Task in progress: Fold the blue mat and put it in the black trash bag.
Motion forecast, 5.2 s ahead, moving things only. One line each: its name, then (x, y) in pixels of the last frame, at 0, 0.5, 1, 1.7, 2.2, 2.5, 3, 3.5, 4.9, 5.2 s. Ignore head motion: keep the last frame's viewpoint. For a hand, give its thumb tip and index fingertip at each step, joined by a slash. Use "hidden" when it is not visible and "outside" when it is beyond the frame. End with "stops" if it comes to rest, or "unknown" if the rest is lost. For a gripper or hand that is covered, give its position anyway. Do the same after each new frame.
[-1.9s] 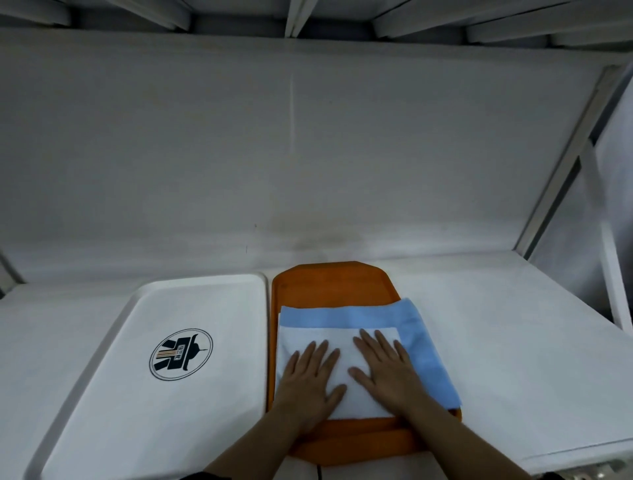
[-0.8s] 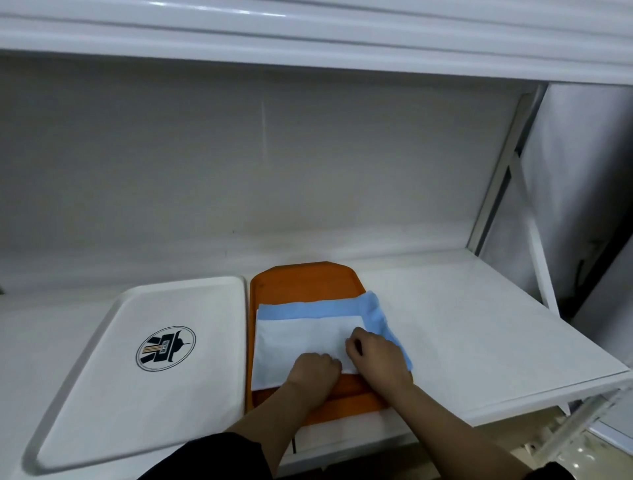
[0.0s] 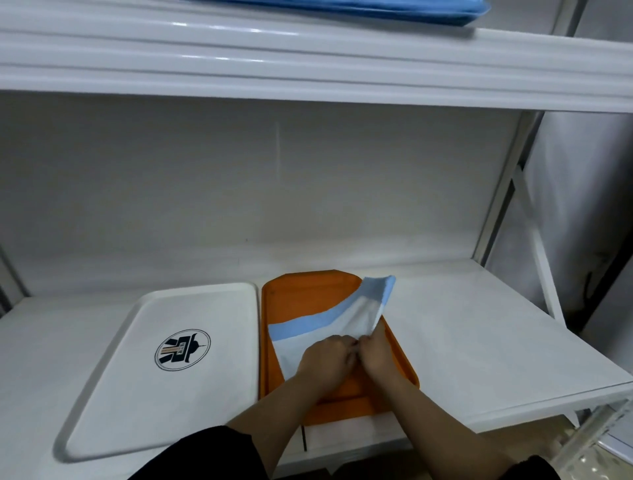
blue and white mat: (334, 327) (328, 309) (325, 299) (323, 343) (333, 350) (332, 347) (327, 345) (326, 344) (324, 338) (322, 340)
left hand: (357, 343)/(356, 338) (311, 309)/(286, 289) (281, 298)/(285, 293) (279, 325)/(283, 321) (290, 339)/(278, 308) (297, 354)/(290, 336) (291, 367)/(290, 350) (291, 385)/(297, 361) (314, 367)/(325, 353) (307, 363)/(312, 341)
right hand: (363, 332)/(358, 324) (367, 292)/(359, 292) (370, 267)/(363, 261) (364, 321)/(373, 299) (371, 326)/(371, 304) (368, 342)/(372, 327) (375, 357)/(370, 346) (388, 360)/(380, 349) (351, 365)/(339, 351) (351, 354)/(340, 345)

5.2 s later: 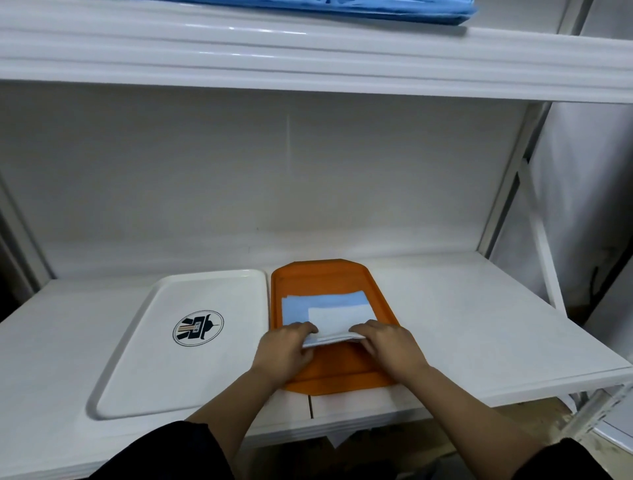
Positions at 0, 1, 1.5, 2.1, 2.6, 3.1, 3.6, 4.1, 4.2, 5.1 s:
left hand: (314, 339)/(320, 320) (294, 342)/(293, 341) (289, 332)/(283, 336) (287, 330)/(280, 308) (294, 329)/(288, 314) (286, 364)/(285, 346) (330, 336)/(320, 313) (331, 327)/(309, 305) (332, 326)/(318, 302) (316, 334)/(305, 314)
right hand: (356, 332)/(346, 324) (362, 333)/(359, 325) (365, 313)/(365, 302) (373, 315)/(374, 318) (376, 319)/(378, 317) (372, 321)/(377, 310) (374, 320)/(374, 306) (342, 318)/(351, 303) (344, 318)/(345, 300) (348, 329)/(364, 310)

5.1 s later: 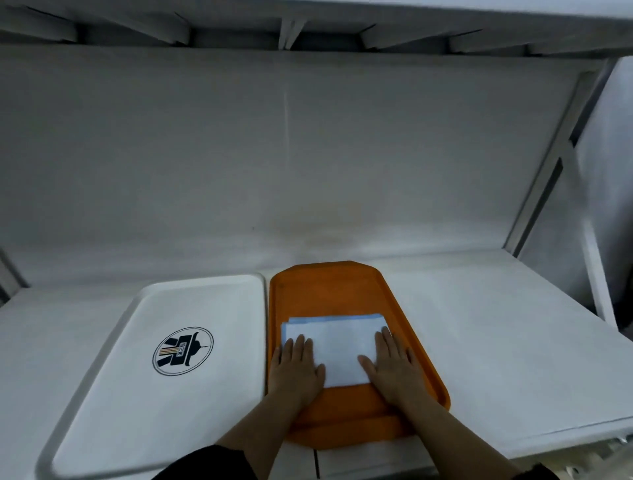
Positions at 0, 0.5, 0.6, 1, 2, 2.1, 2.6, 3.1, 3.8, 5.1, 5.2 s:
blue and white mat: (336, 350) (338, 352) (337, 351) (341, 347) (356, 354) (354, 357) (344, 359) (344, 378) (344, 350) (337, 352) (337, 351)
left hand: (322, 360)/(308, 333) (352, 396)/(348, 361) (349, 399)/(347, 362) (344, 395)/(347, 357) (346, 401)/(340, 349) (340, 397)/(336, 350) (318, 385)/(329, 360) (311, 396)/(323, 365) (314, 352)/(308, 354) (338, 345)/(317, 314) (338, 345)/(316, 313)
right hand: (360, 353)/(379, 327) (388, 348)/(390, 345) (389, 348)/(393, 346) (380, 337)/(397, 339) (359, 381)/(368, 372) (353, 386)/(363, 372) (376, 393)/(400, 354) (375, 397)/(359, 372) (371, 349)/(371, 359) (366, 337)/(376, 325) (368, 337)/(380, 322)

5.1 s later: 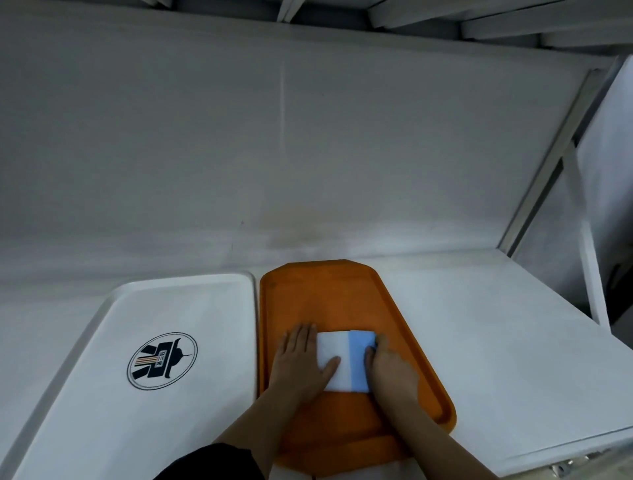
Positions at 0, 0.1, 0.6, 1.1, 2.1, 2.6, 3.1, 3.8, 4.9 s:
blue and white mat: (334, 360) (334, 359) (331, 361) (333, 362) (328, 353) (304, 367) (275, 441) outside outside
left hand: (336, 353)/(312, 319) (336, 352)/(311, 317) (332, 353)/(313, 318) (330, 354)/(322, 322) (308, 359)/(316, 330) (269, 367)/(274, 344) (219, 403)/(210, 395) outside outside
right hand: (365, 344)/(376, 330) (368, 344)/(380, 327) (344, 352)/(343, 320) (327, 360)/(336, 349) (352, 401)/(338, 372) (326, 367)/(305, 339) (292, 427)/(306, 399) outside outside

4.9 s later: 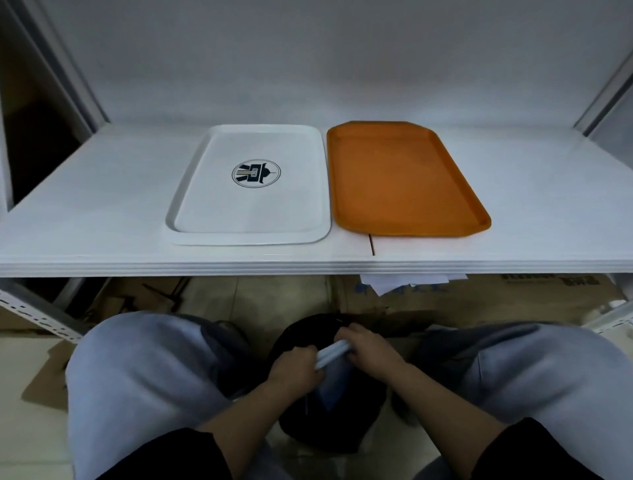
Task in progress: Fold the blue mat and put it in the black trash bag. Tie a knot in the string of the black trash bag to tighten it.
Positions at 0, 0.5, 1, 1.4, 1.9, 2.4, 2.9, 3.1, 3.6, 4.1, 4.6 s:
blue and white mat: (332, 364) (330, 375) (329, 381) (331, 387) stops
black drawstring trash bag: (328, 391) (328, 391) (328, 391) (328, 391) (343, 360) (342, 357) (344, 362) (344, 353) (341, 354) (332, 380) (330, 386)
left hand: (318, 364)/(310, 365) (314, 382)/(310, 378) (320, 380)/(319, 375) (327, 339)/(330, 333) (334, 327)/(334, 305) (331, 323)/(329, 314) (329, 328)/(330, 322) (339, 317)/(332, 304) (322, 314)/(320, 307) (281, 332)/(276, 329) (288, 361)/(269, 341)

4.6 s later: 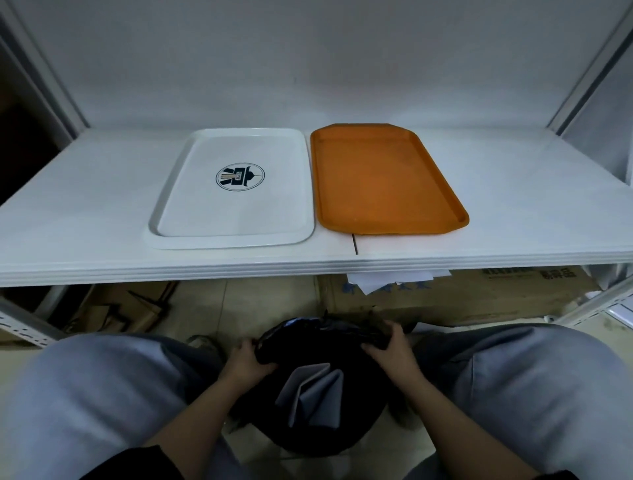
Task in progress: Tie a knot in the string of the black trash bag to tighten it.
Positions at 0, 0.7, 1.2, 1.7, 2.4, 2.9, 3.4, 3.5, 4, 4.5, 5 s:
black drawstring trash bag: (316, 384) (314, 375) (315, 370) (316, 360) (316, 364) (308, 366) (315, 381) (318, 382) (311, 384) (316, 383) (311, 387)
left hand: (276, 362)/(257, 343) (257, 355)/(249, 359) (237, 367)/(237, 382) (239, 368)/(230, 357) (242, 314)/(246, 309) (271, 300)/(268, 299) (299, 315)/(300, 296) (304, 308)/(308, 298) (324, 288)/(324, 314) (323, 288)/(323, 319) (317, 288)/(319, 308)
right hand: (362, 345)/(381, 322) (373, 339)/(380, 334) (382, 349)/(377, 358) (383, 345)/(393, 329) (382, 302)/(380, 292) (303, 295)/(311, 293) (285, 297)/(294, 301) (284, 283)/(290, 292) (299, 219)/(301, 233) (317, 211)/(329, 223) (298, 358)/(313, 358)

